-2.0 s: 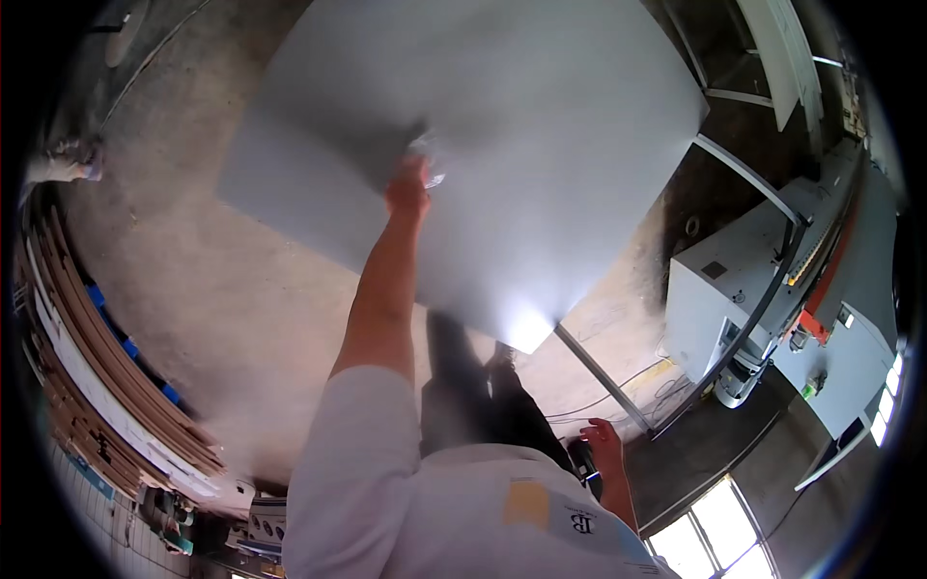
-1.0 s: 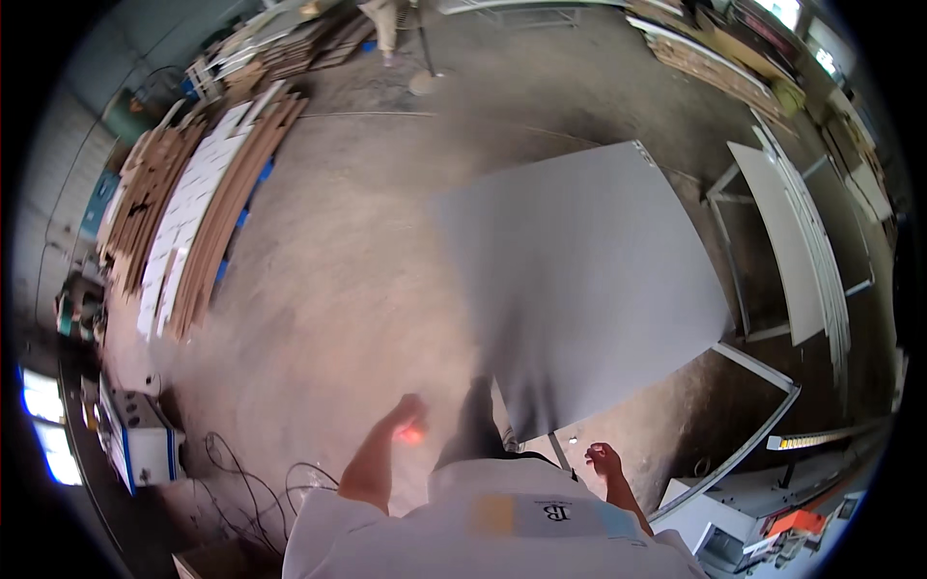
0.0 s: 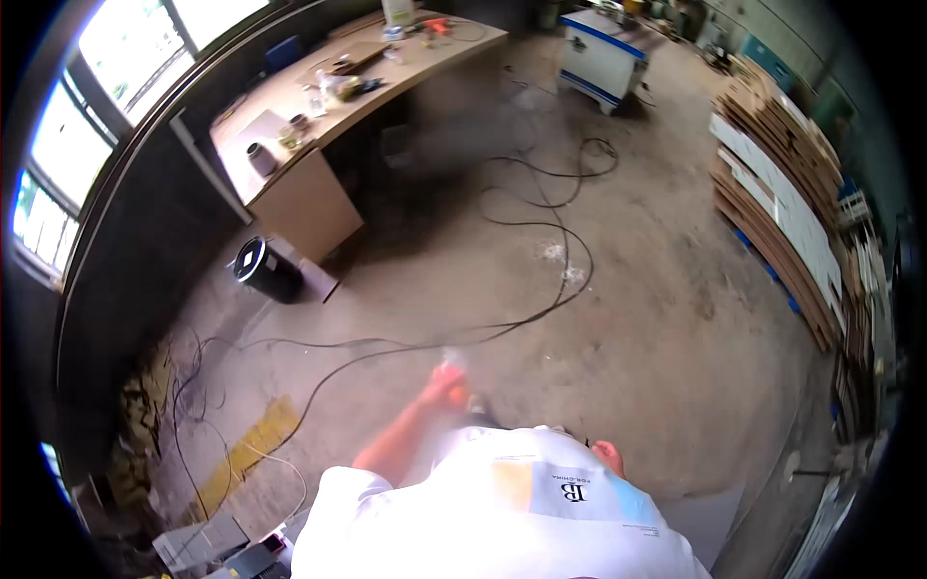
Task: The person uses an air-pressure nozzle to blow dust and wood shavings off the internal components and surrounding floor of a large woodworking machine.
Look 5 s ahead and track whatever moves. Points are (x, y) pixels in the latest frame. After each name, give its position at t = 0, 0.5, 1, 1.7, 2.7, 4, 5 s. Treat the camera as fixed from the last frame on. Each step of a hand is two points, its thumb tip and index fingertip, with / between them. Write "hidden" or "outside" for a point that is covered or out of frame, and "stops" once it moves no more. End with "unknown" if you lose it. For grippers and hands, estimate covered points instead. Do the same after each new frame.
clear plastic bottle with red cap: (453, 372) (375, 355) (357, 195) (327, 103) (328, 94) hidden hidden
left hand: (463, 373)/(455, 365) (388, 350)/(389, 354) (367, 198)/(358, 203) (335, 105)/(325, 104) (391, 129)/(394, 125) (544, 255)/(539, 251) (636, 377)/(629, 383)
right hand: (596, 447)/(597, 442) (555, 335)/(554, 338) (531, 208)/(530, 211) (505, 209)/(509, 214) (484, 196)/(488, 201) (445, 361)/(447, 360) outside

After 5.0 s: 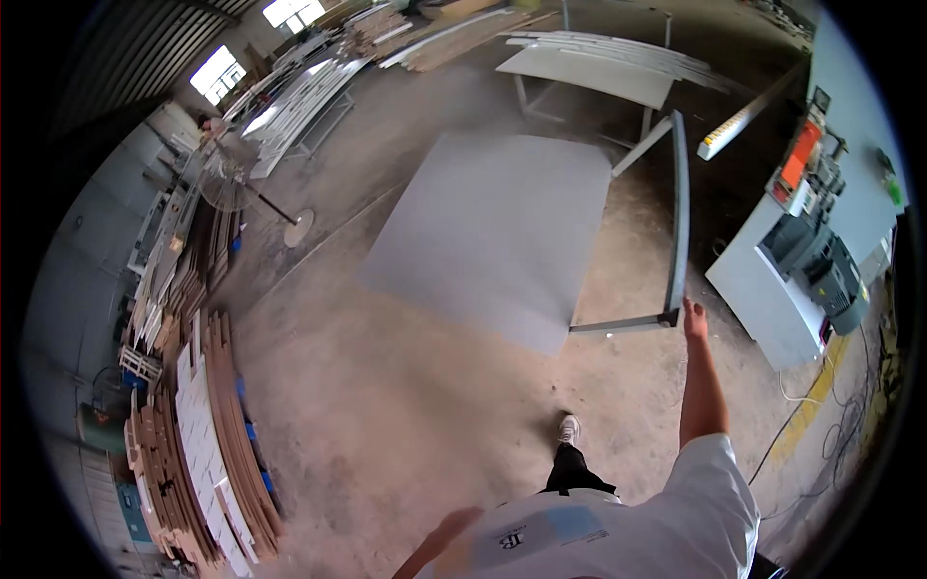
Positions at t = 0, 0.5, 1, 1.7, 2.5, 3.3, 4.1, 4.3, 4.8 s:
metal handcart with gray platform: (500, 232) (491, 230) (454, 257) (446, 311) (405, 356) (375, 335) (369, 272) (368, 256) (414, 223)
left hand: (472, 517)/(480, 511) (478, 465)/(479, 463) (519, 436)/(515, 409) (410, 478)/(412, 480) (351, 506)/(348, 508) (279, 430)/(278, 431) (308, 333)/(308, 335) (346, 386)/(351, 377) (381, 335)/(383, 318)
right hand: (684, 296)/(688, 308) (645, 312)/(658, 326) (510, 450)/(510, 442) (626, 441)/(627, 417) (538, 550)/(551, 535) (398, 537)/(410, 534) (346, 431)/(356, 423) (348, 400)/(367, 389) (423, 518)/(430, 525)

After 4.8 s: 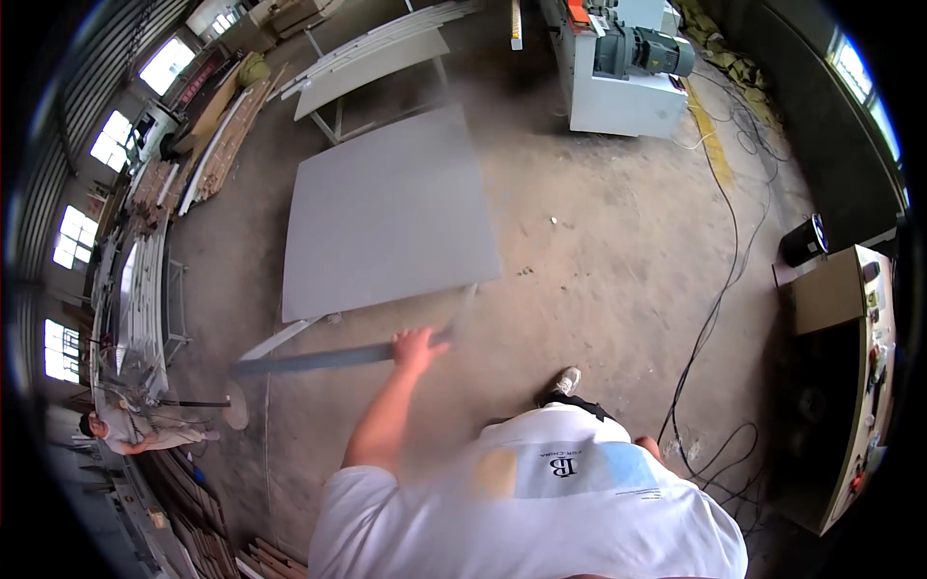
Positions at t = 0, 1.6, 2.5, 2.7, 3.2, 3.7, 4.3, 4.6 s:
metal handcart with gray platform: (388, 220) (379, 114) (373, 89) (366, 84) (362, 68) (361, 49) (352, 41) (343, 47)
left hand: (447, 344)/(431, 333) (393, 198)/(384, 207) (390, 157)/(387, 160) (397, 135)/(391, 140) (392, 102)/(389, 100) (378, 80)/(376, 79) (340, 77)/(336, 80) (315, 97)/(310, 96)
right hand: (626, 447)/(634, 446) (467, 198)/(465, 182) (458, 143)/(462, 140) (457, 122)/(459, 119) (455, 90)/(452, 89) (430, 67)/(428, 66) (384, 73)/(386, 74) (345, 88)/(347, 88)

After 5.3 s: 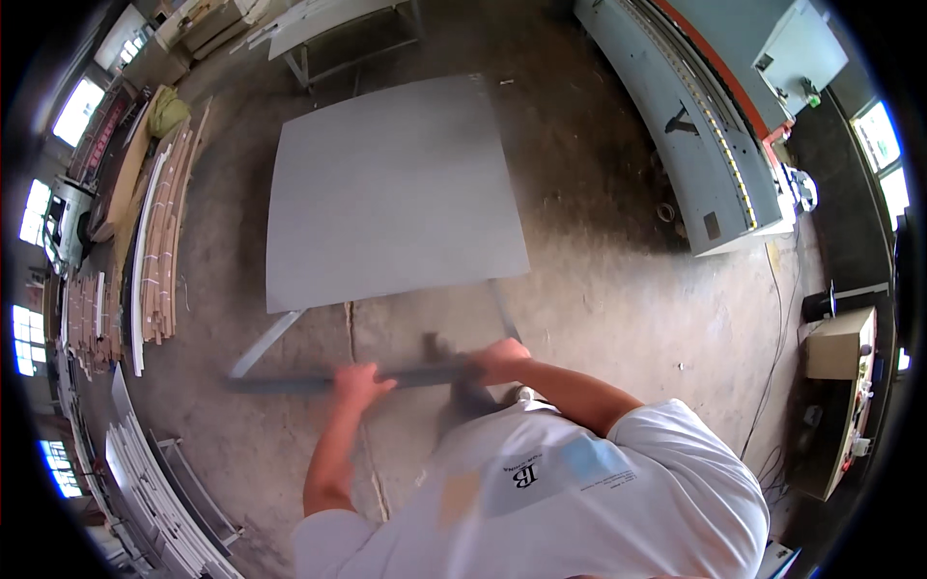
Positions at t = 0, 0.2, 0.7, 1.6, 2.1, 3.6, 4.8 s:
metal handcart with gray platform: (394, 195) (402, 219) (400, 261) (395, 293) (411, 285) (405, 281) (437, 282)
left hand: (394, 382)/(371, 377) (424, 407)/(402, 407) (458, 461)/(442, 467) (430, 481)/(420, 485) (476, 473)/(464, 477) (481, 463)/(476, 468) (501, 452)/(495, 443)
right hand: (485, 380)/(479, 363) (518, 400)/(516, 382) (551, 452)/(551, 435) (526, 488)/(525, 473) (529, 491)/(523, 469) (541, 470)/(538, 455) (650, 471)/(647, 469)

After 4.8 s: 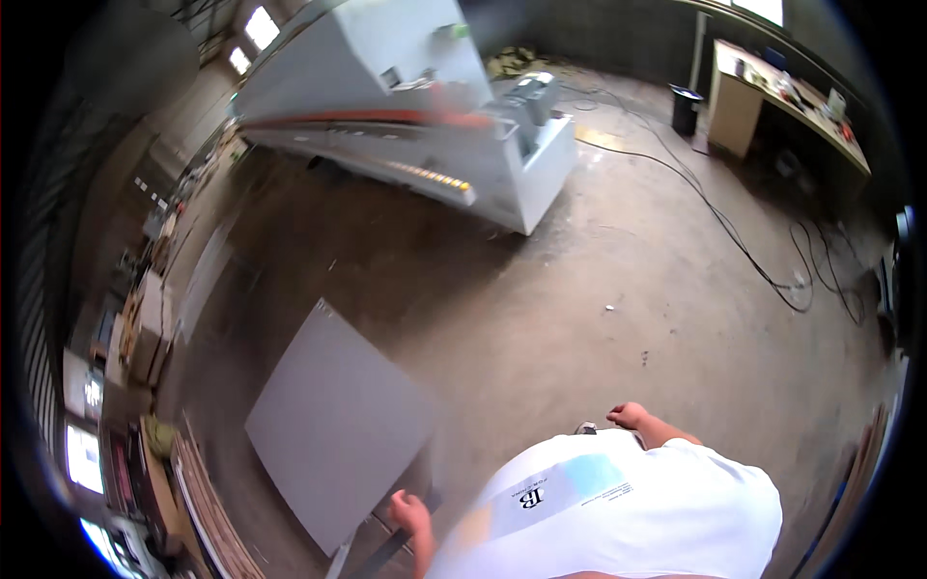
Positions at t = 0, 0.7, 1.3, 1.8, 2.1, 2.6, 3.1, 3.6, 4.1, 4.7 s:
left hand: (411, 497)/(403, 493) (619, 316)/(620, 317) (696, 332)/(695, 333) (661, 448)/(658, 452) (652, 426)/(652, 427) (633, 417)/(635, 417) (590, 427)/(591, 428) (520, 439)/(519, 438) (561, 452)/(559, 451) (565, 463)/(569, 460)
right hand: (608, 417)/(611, 416) (667, 459)/(662, 462) (493, 417)/(494, 412) (283, 313)/(278, 301) (267, 168)/(269, 153) (566, 339)/(566, 342) (493, 310)/(496, 306) (265, 235)/(260, 226) (426, 373)/(412, 380) (492, 336)/(496, 333)

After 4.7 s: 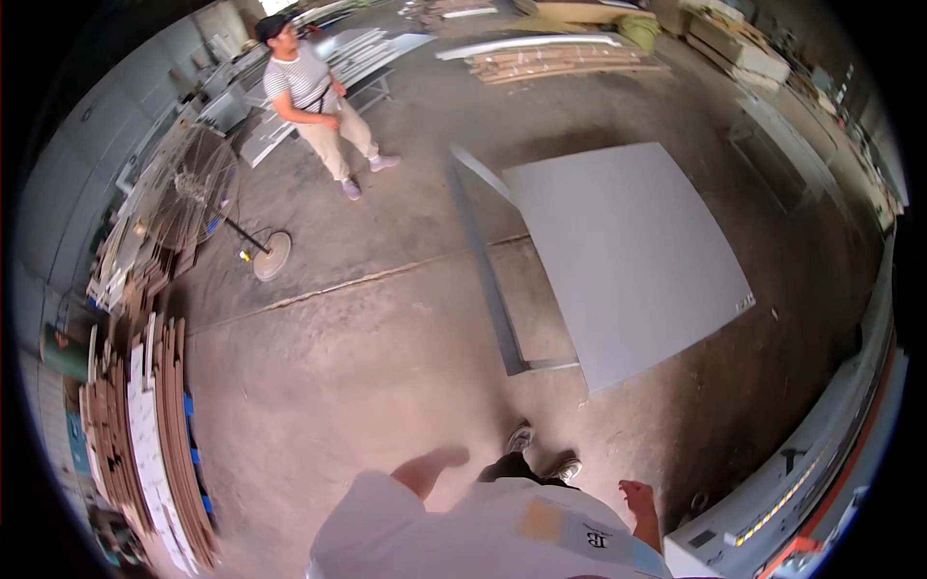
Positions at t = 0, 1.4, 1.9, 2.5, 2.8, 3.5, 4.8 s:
left hand: (467, 452)/(467, 455) (594, 573)/(592, 565) outside outside unknown
right hand: (621, 486)/(619, 488) outside outside outside unknown

